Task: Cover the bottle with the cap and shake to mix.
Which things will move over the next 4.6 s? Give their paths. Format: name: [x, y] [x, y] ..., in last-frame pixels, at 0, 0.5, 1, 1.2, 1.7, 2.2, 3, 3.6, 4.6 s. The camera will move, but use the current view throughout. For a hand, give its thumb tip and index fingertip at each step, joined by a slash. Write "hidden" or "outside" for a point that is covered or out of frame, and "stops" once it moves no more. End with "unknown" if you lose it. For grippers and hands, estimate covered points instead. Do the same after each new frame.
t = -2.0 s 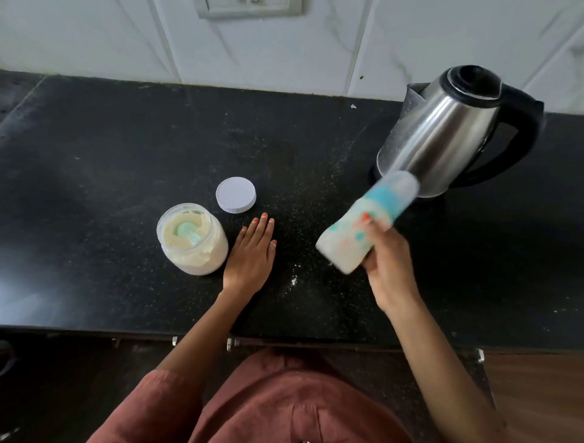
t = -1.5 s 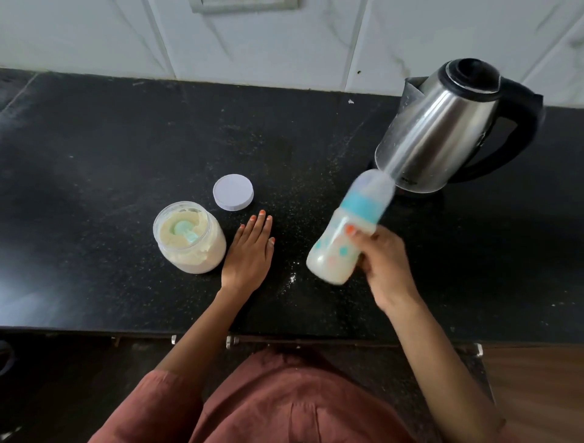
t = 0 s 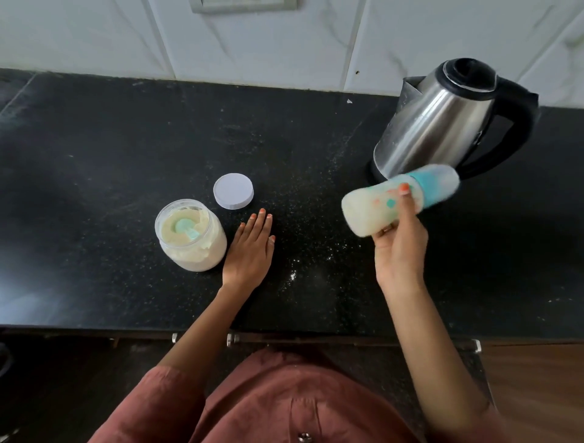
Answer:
baby bottle with blue collar and clear cap: [400, 200] [342, 232] [357, 218] [345, 230] [366, 216] [363, 221] [334, 239] [387, 214] [388, 207]
right hand: [397, 188]/[393, 182] [341, 227]/[336, 217] [359, 210]/[351, 201] [341, 226]/[338, 214] [365, 209]/[360, 200] [366, 213]/[359, 206] [319, 242]/[325, 227] [381, 205]/[378, 198] [387, 197]/[385, 191]

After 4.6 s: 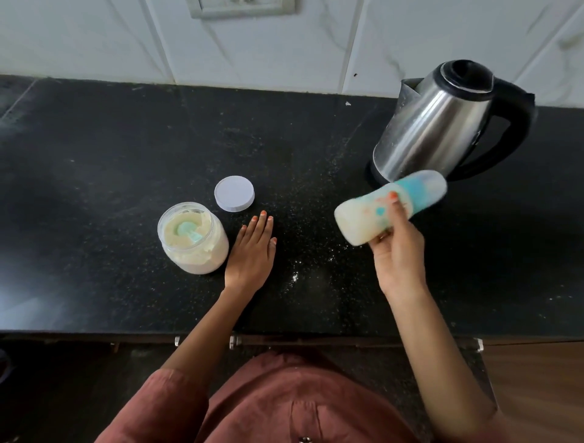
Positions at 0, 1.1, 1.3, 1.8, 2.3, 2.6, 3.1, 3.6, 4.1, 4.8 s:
baby bottle with blue collar and clear cap: [390, 207] [402, 204] [343, 236] [397, 208] [344, 233] [357, 220] [354, 225] [390, 212] [338, 235] [345, 230]
right hand: [388, 197]/[386, 191] [401, 193]/[397, 189] [342, 237]/[336, 223] [401, 197]/[395, 194] [331, 238]/[335, 220] [352, 214]/[352, 204] [349, 223]/[349, 210] [392, 207]/[386, 196] [338, 238]/[332, 223] [344, 229]/[339, 216]

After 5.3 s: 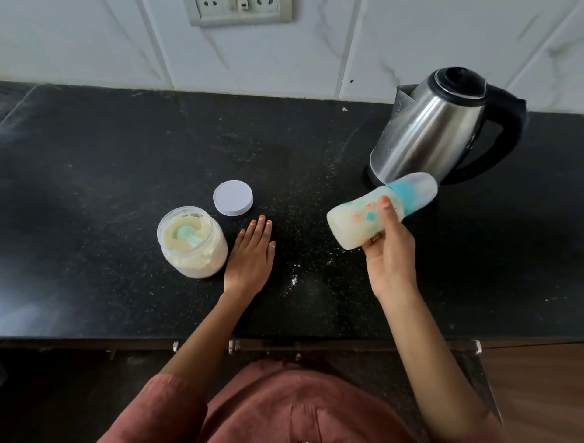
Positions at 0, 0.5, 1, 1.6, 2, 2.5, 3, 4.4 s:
baby bottle with blue collar and clear cap: [381, 211] [341, 234] [358, 223] [333, 239] [339, 236] [371, 207] [329, 241] [324, 245]
right hand: [382, 202]/[377, 195] [339, 231]/[337, 218] [360, 218]/[354, 208] [334, 239]/[327, 226] [329, 235]/[334, 221] [374, 197]/[367, 190] [323, 243]/[324, 227] [311, 250]/[318, 231]

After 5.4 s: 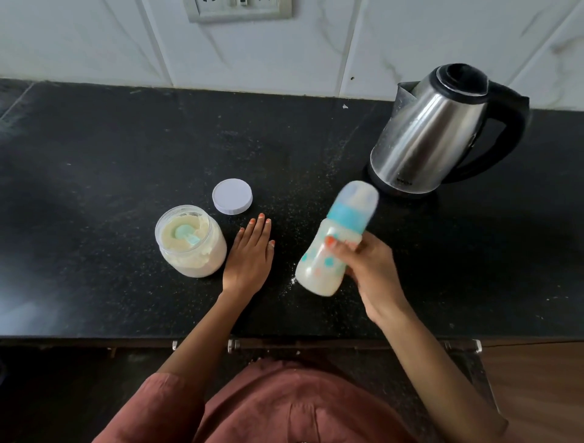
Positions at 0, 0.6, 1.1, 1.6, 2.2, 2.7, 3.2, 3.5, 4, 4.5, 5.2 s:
baby bottle with blue collar and clear cap: [337, 238] [371, 217] [331, 246] [368, 217] [329, 245] [364, 216] [340, 237] [360, 222] [338, 235] [376, 214] [357, 232]
right hand: [330, 240]/[330, 223] [371, 206]/[366, 197] [319, 250]/[325, 230] [367, 210]/[359, 198] [318, 257]/[321, 232] [360, 208]/[358, 198] [329, 232]/[335, 218] [354, 213]/[354, 203] [325, 241]/[329, 219] [380, 202]/[372, 194] [374, 210]/[319, 210]

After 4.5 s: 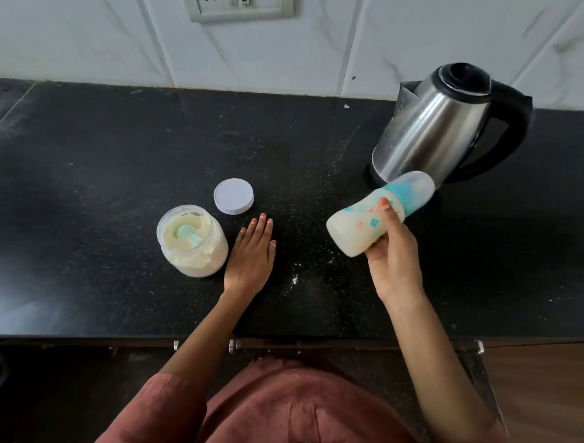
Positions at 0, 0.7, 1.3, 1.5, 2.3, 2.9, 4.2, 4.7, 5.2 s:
baby bottle with blue collar and clear cap: [379, 214] [360, 233] [372, 203] [349, 229] [382, 205] [363, 214] [374, 206] [358, 216] [350, 227]
right hand: [383, 202]/[375, 194] [376, 210]/[321, 210] [360, 212]/[360, 187] [332, 231]/[345, 211] [363, 211]/[374, 193] [354, 216]/[357, 201] [374, 200]/[373, 190] [358, 213]/[353, 201] [350, 224]/[345, 212]

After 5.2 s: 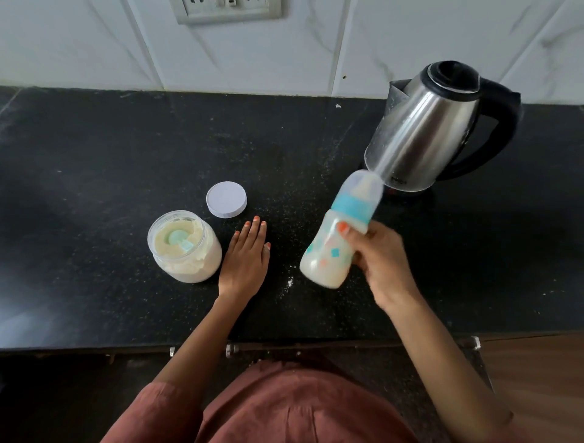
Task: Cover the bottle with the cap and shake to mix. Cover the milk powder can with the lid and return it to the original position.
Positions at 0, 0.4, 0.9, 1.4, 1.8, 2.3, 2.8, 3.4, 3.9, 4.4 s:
baby bottle with blue collar and clear cap: [341, 229] [358, 211] [368, 202] [337, 232] [325, 211] [322, 212] [322, 168] [316, 151] stops
left hand: [266, 240]/[261, 216] [265, 240]/[260, 216] [266, 241]/[261, 217] [265, 240]/[261, 216] [267, 241]/[261, 216] [312, 237]/[303, 203] [320, 189]/[311, 165] [312, 180]/[303, 152] [286, 212]/[274, 185] [178, 212]/[163, 184]
right hand: [342, 225]/[338, 213] [359, 207]/[354, 195] [367, 193]/[366, 187] [329, 234]/[335, 218] [306, 221]/[328, 195] [306, 228]/[325, 198] [310, 184]/[322, 163] [310, 170]/[324, 146] [297, 208]/[296, 189] [221, 209]/[224, 189]

